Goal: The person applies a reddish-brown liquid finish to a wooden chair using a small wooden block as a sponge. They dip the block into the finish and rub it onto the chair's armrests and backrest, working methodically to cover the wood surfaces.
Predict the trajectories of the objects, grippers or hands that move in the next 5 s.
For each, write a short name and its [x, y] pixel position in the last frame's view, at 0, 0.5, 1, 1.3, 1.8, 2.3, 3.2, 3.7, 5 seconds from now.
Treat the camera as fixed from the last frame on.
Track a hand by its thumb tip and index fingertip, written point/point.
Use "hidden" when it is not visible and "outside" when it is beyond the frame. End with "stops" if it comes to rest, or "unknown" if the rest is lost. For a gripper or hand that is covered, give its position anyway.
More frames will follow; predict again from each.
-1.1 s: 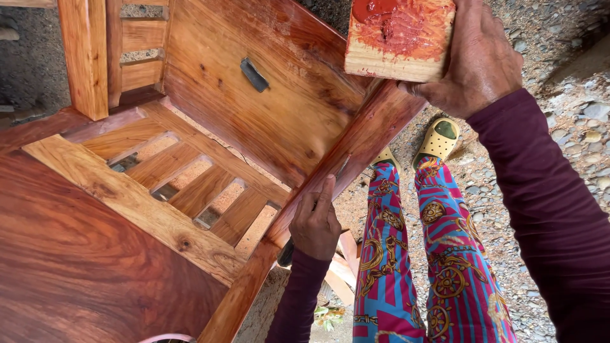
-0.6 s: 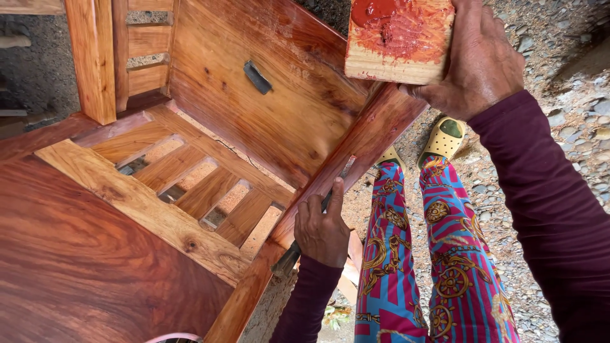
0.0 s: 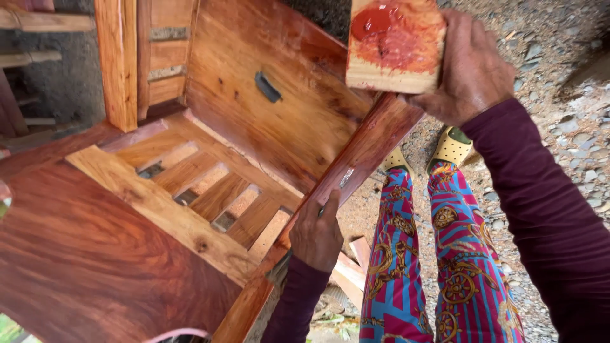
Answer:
black-handled paintbrush: [307, 231] [278, 199] [313, 213] [316, 210] [317, 210] [314, 214] [270, 157] [324, 107] [355, 61]
left hand: [327, 215]/[336, 187] [317, 188]/[321, 168] [328, 201]/[336, 175] [331, 202]/[339, 175] [329, 198]/[338, 173] [325, 206]/[337, 177] [324, 167]/[324, 160] [360, 154]/[350, 146] [393, 114]/[397, 100]

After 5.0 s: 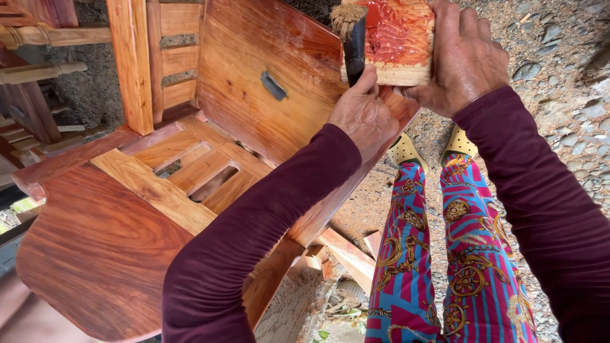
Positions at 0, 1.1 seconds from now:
black-handled paintbrush: [356, 63] [295, 247]
left hand: [394, 113]/[398, 99] [315, 219]/[315, 199]

